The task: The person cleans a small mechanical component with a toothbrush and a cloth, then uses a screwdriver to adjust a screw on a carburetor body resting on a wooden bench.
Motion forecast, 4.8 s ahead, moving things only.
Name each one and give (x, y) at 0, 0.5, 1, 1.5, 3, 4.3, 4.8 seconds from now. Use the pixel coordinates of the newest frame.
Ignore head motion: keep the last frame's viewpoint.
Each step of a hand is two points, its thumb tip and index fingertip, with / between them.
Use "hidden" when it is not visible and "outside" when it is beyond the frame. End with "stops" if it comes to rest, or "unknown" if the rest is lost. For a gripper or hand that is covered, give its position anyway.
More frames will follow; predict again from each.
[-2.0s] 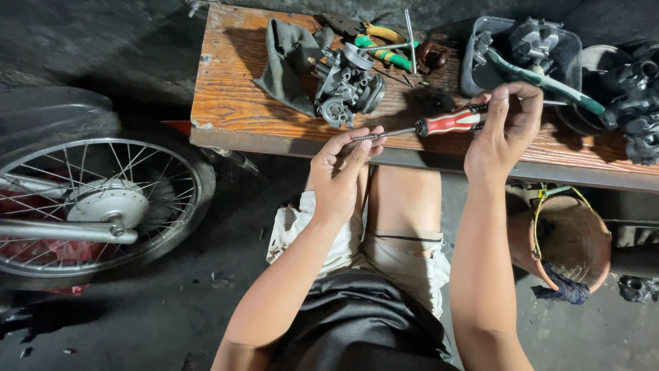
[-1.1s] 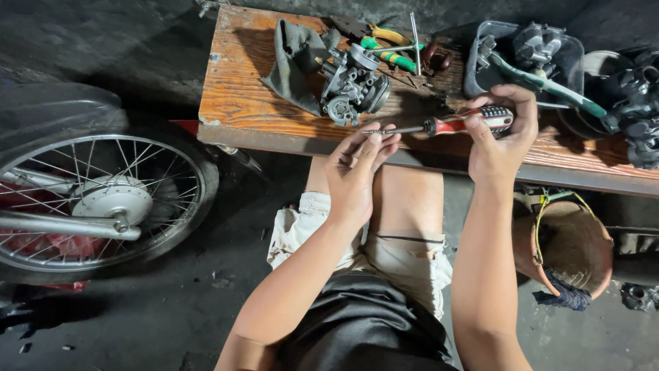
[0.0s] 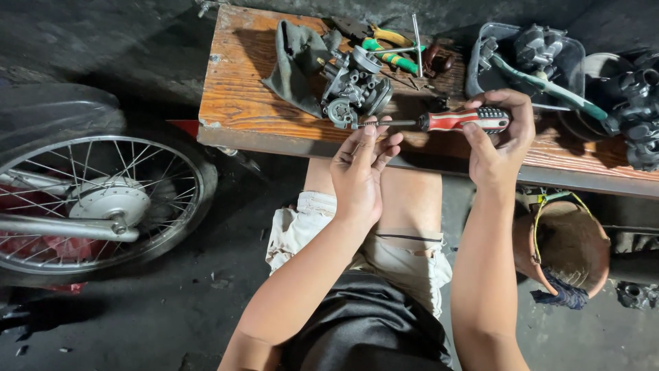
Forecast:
left hand: (371, 128)/(378, 122) (364, 141)/(347, 123) (378, 129)/(379, 122) (377, 128)/(378, 123) (375, 127)/(375, 122) (372, 127)/(372, 123) (371, 126)/(367, 126)
right hand: (465, 123)/(493, 98) (464, 122)/(490, 101) (469, 122)/(487, 103) (468, 119)/(480, 111) (473, 120)/(481, 110) (473, 124)/(481, 114) (477, 121)/(479, 118)

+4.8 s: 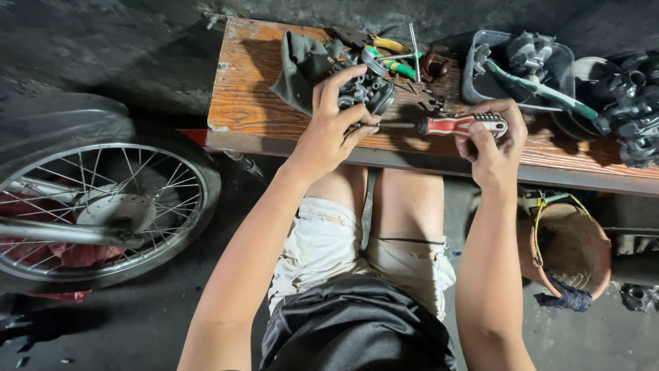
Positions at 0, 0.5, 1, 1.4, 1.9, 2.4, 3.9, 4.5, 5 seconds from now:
right hand: (476, 120)/(477, 118) (479, 117)/(477, 114) (479, 121)/(477, 119) (490, 115)/(482, 112) (482, 133)/(480, 115) (490, 114)/(481, 116) (485, 120)/(483, 112) (479, 120)/(477, 120) (479, 118)/(475, 120)

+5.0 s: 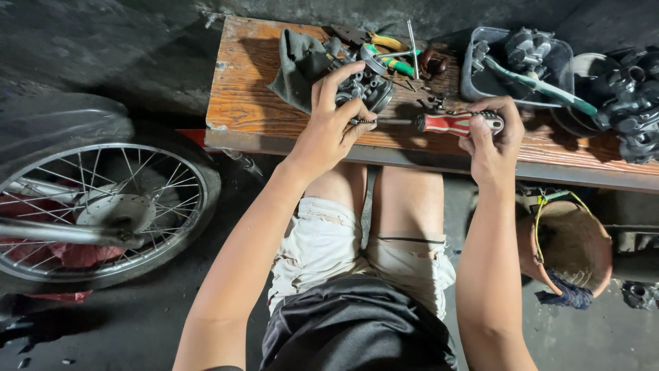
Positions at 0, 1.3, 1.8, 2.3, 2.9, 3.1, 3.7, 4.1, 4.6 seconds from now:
small screw with spring: (364, 122) (368, 109) (365, 117) (361, 125) (359, 119) (360, 120) (363, 124) (363, 122) (369, 110)
left hand: (371, 123)/(368, 123) (374, 114)/(387, 108) (369, 146)/(359, 137) (363, 131)/(365, 125) (349, 124)/(351, 122) (350, 122)/(352, 120) (350, 125)/(352, 123) (353, 125)/(357, 122) (366, 114)/(371, 117)
right hand: (477, 114)/(473, 116) (488, 109)/(482, 128) (491, 115)/(477, 117) (490, 117)/(476, 114) (481, 120)/(469, 112) (478, 124)/(469, 113) (467, 128)/(470, 114) (448, 133)/(465, 113) (461, 131)/(476, 117)

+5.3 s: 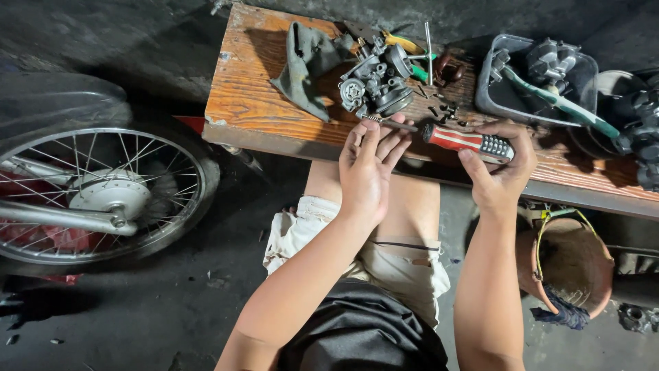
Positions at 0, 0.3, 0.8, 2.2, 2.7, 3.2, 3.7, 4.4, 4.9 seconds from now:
left hand: (374, 124)/(377, 128) (384, 146)/(368, 139) (375, 132)/(381, 115) (385, 129)/(386, 124) (384, 127)/(377, 128) stops
right hand: (467, 148)/(484, 134) (466, 149)/(485, 134) (466, 148)/(481, 134) (469, 140)/(483, 134) (471, 146)/(482, 133) (477, 146)/(486, 133) (478, 145)/(496, 123) (493, 138)/(495, 121) (493, 136)/(501, 126)

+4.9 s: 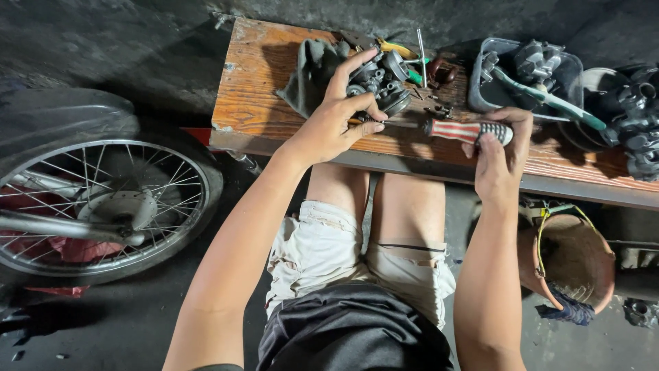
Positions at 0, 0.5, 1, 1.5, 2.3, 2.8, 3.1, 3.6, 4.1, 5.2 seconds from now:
red and white flag-pattern screwdriver: (448, 130) (447, 131) (447, 130) (447, 132) (447, 131) (445, 135) (447, 135) (447, 134) (447, 133) (419, 152)
right hand: (489, 132)/(496, 122) (495, 129)/(485, 115) (483, 134)/(481, 122) (479, 142)/(485, 122) (484, 133)/(491, 123) (490, 129)/(484, 125) (485, 130)/(481, 132) (486, 129)/(482, 134) (482, 130)/(485, 131) (456, 128)/(451, 127)

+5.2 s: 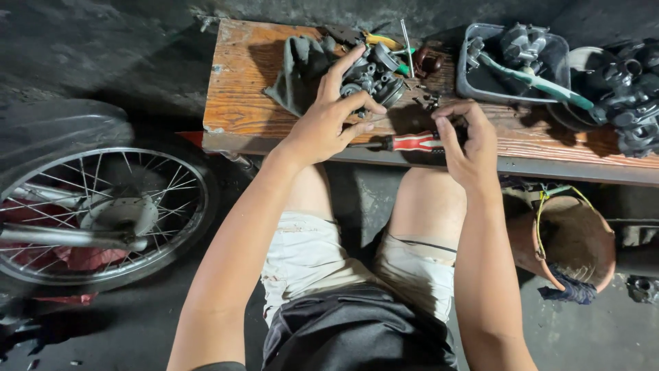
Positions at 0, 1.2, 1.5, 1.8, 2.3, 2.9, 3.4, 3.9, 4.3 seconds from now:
red and white flag-pattern screwdriver: (410, 142) (433, 125) (429, 124) (426, 126) (423, 129) (422, 129) (423, 127) (394, 152) (397, 153)
small screw with spring: hidden hidden (326, 131) (325, 134) (322, 139) (322, 127) (321, 115) (339, 123) (343, 120)
left hand: (371, 125)/(377, 118) (357, 118)/(361, 97) (342, 143)/(334, 115) (333, 139)/(332, 133) (333, 137)/(330, 139) (322, 130)/(324, 122) (318, 124)/(318, 111) (338, 128)/(340, 116) (343, 127)/(344, 114)
right hand: (444, 116)/(440, 115) (453, 113)/(453, 121) (451, 116)/(450, 120) (446, 118)/(447, 120) (441, 119)/(444, 120) (437, 120)/(441, 120) (446, 118)/(443, 122) (413, 152)/(415, 153) (408, 160)/(419, 158)

